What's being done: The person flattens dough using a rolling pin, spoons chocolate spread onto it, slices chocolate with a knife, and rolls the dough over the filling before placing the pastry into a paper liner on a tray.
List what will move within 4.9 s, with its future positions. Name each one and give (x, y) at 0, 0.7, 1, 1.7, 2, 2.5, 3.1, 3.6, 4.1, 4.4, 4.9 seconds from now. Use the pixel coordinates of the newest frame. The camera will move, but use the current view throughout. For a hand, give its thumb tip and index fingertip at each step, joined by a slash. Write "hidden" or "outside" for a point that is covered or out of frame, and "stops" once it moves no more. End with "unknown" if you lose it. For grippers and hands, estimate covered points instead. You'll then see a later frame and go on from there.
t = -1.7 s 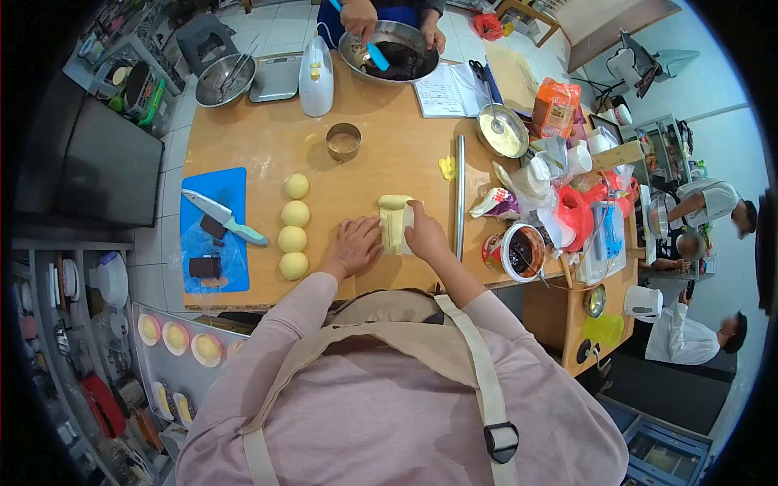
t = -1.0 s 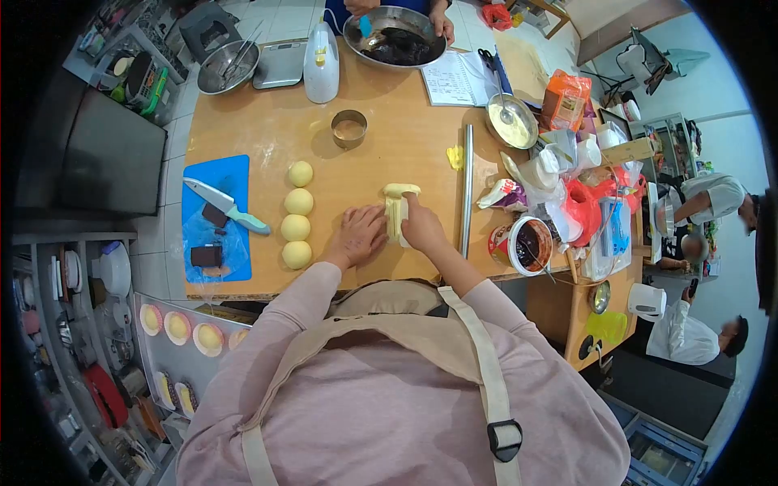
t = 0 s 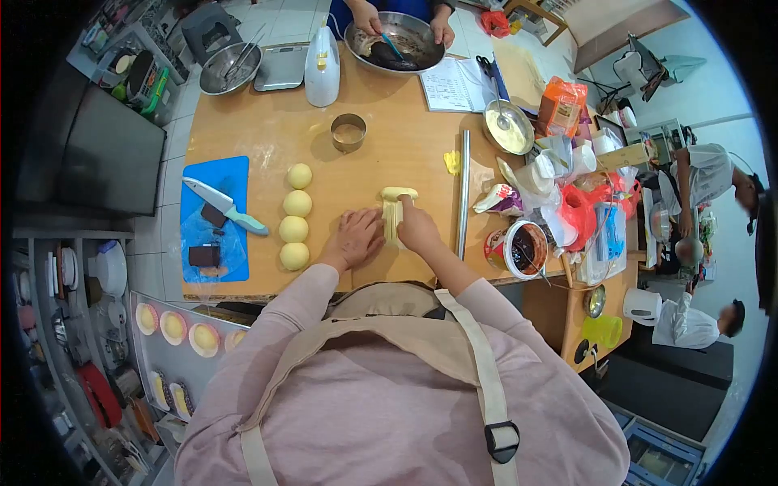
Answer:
white plastic dough scraper: (400, 224) (399, 223) (400, 223) (416, 225) (417, 225) (406, 224) (407, 223) (408, 223) (409, 222) (419, 226) (412, 223)
right hand: (404, 223)/(403, 200) (404, 221)/(404, 202) (405, 221)/(404, 200) (419, 223)/(421, 200) (420, 222)/(421, 200) (410, 224)/(409, 204) (411, 219)/(410, 200) (414, 221)/(412, 202) (414, 218)/(412, 200) (426, 222)/(423, 204) (416, 222)/(414, 203)

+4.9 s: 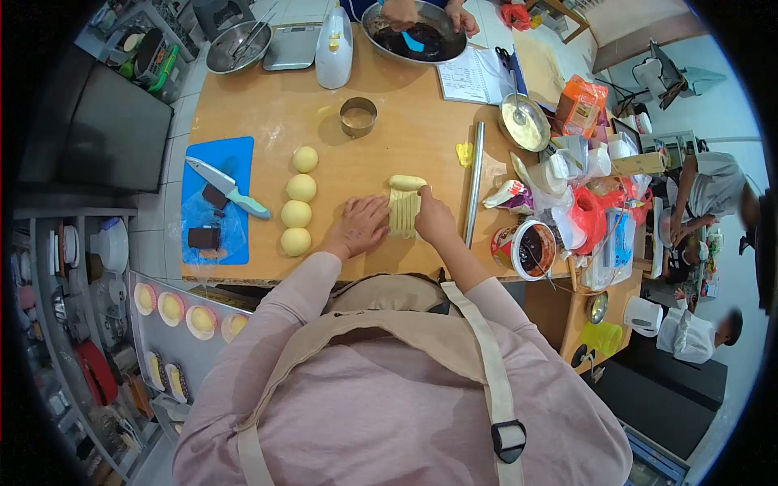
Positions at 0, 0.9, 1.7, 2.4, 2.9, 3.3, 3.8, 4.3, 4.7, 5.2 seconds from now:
slit dough roll pastry: (405, 204) (405, 204) (422, 212) (407, 206) (410, 213) (410, 223) (412, 226) (410, 230) stops
white plastic dough scraper: (419, 214) (454, 212) (455, 219) (423, 129) stops
left hand: (383, 231)/(386, 210) (387, 231)/(387, 194) (413, 241)/(421, 197) (401, 212)/(403, 183) (402, 221)/(410, 195) (400, 230)/(398, 198) (401, 237)/(407, 207) (399, 244)/(404, 218) (400, 246)/(406, 216) (388, 242)/(390, 215)
right hand: (424, 214)/(423, 194) (461, 212)/(476, 181) (470, 221)/(491, 193) (413, 209)/(415, 181) (413, 222)/(417, 193) (417, 237)/(423, 208) (420, 239)/(429, 208) (416, 240)/(420, 213) (419, 246)/(425, 217) (425, 246)/(431, 219)

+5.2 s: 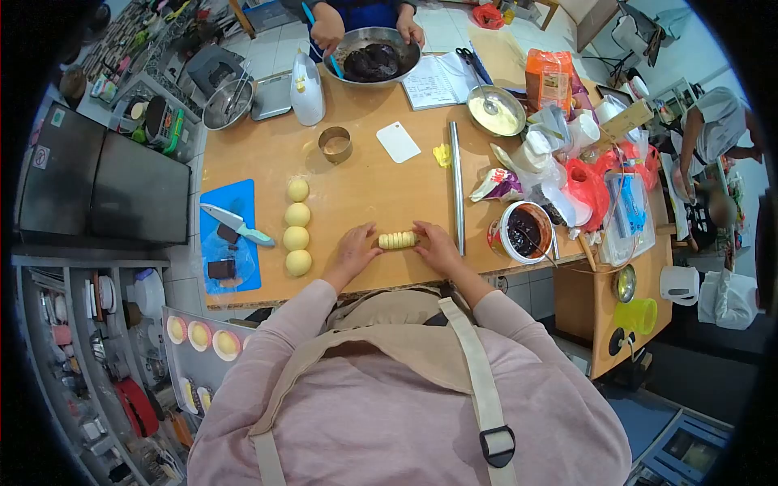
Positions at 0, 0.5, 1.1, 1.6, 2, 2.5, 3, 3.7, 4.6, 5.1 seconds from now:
oblong white paper liner: hidden hidden hidden hidden hidden hidden (560, 202) (560, 202) (555, 204) (602, 182)
left hand: (379, 250)/(375, 224) (374, 246)/(372, 234) (375, 251)/(371, 229) (390, 256)/(389, 223) (394, 258)/(401, 228) stops
right hand: (416, 248)/(416, 222) (420, 242)/(423, 230) (421, 247)/(425, 225) (409, 257)/(405, 225) (498, 212)/(510, 186) (555, 217)/(570, 204) (563, 213)/(568, 210) (562, 216)/(574, 201) (563, 211)/(566, 212) (613, 190)/(615, 188)

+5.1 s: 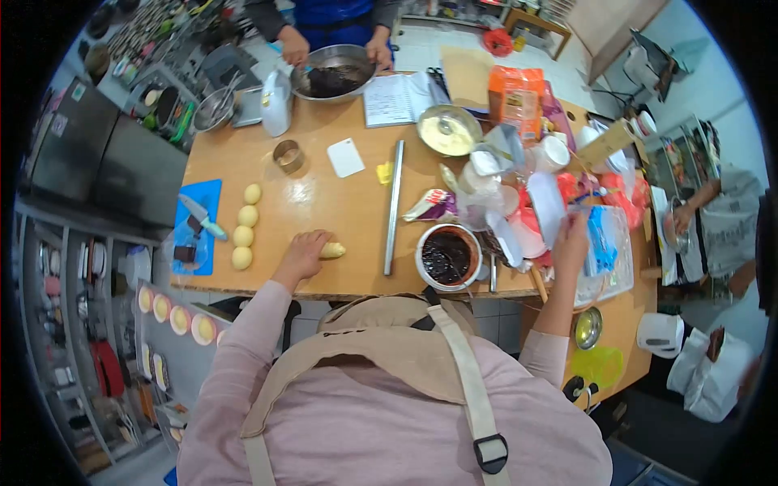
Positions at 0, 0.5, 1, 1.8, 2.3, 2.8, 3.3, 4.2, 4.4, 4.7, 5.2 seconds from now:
slit dough roll pastry: (331, 250) (318, 247) (313, 246) (312, 241) (314, 243) (325, 191) (331, 189) (326, 186) (333, 191) (333, 198) (305, 233)
oblong white paper liner: (546, 208) (323, 196) (325, 187) (325, 187) (325, 187) (325, 187) (325, 187) (326, 186) (334, 191) (335, 198) (305, 233)
left hand: (319, 261)/(331, 236) (313, 261)/(314, 238) (309, 259)/(315, 236) (309, 254)/(314, 226) (309, 255)/(319, 234) (319, 199)/(331, 178) (324, 200)/(335, 184) (318, 189)/(318, 172) (321, 183)/(319, 177) (316, 185)/(315, 185) (283, 226)/(286, 216)
right hand: (562, 217)/(565, 215) (340, 197)/(346, 182) (332, 262)/(327, 233) (332, 260)/(327, 229) (332, 258)/(325, 236) (341, 208)/(341, 184) (343, 210)/(346, 191) (351, 208)/(355, 196) (360, 203)/(370, 198) (369, 210)/(373, 205) (358, 231)/(355, 223)

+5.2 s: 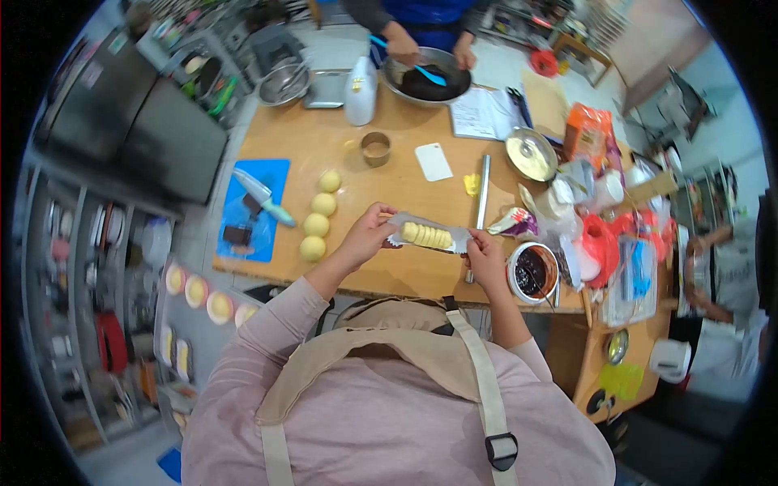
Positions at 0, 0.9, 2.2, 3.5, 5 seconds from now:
slit dough roll pastry: (427, 236) outside (158, 421) (171, 375) (171, 375)
oblong white paper liner: (428, 236) (347, 448) (169, 408) (171, 375) (171, 375)
yellow dough ball: (312, 248) (312, 248) (312, 248) (312, 248) (395, 238)
left hand: (396, 224)/(396, 214) (320, 389)/(327, 370) (189, 387)/(199, 377) (331, 276)/(326, 247) (381, 254)/(400, 241)
right hand: (467, 239)/(461, 231) (379, 346)/(369, 343) (209, 348)/(207, 344) (465, 300)/(465, 290) (472, 246)/(470, 224)

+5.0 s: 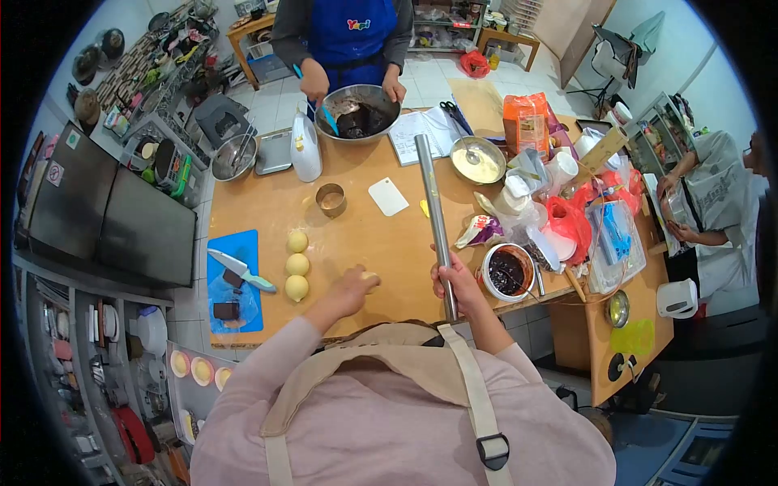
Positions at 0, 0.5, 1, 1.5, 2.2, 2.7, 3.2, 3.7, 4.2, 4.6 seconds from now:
steel rolling pin: (436, 225) (369, 225) (303, 226) (289, 251) (260, 250) (286, 288) (345, 189) (433, 262) (438, 263) (429, 256)
left hand: (360, 297)/(374, 281) (342, 169)/(349, 188) (313, 263)/(319, 267) (193, 189)/(205, 212) (303, 261)/(309, 276) (209, 268)/(230, 288) (346, 276)/(336, 279) (368, 318)/(348, 312) (350, 315)/(327, 308) (358, 306)/(337, 299)
right hand: (438, 267)/(432, 247) (400, 288)/(402, 261) (374, 332)/(388, 324) (367, 303)/(380, 296) (354, 311)/(367, 302) (370, 324)/(383, 319) (364, 305)/(361, 242) (511, 198)/(497, 215) (576, 192)/(558, 206) (564, 186)/(546, 209)

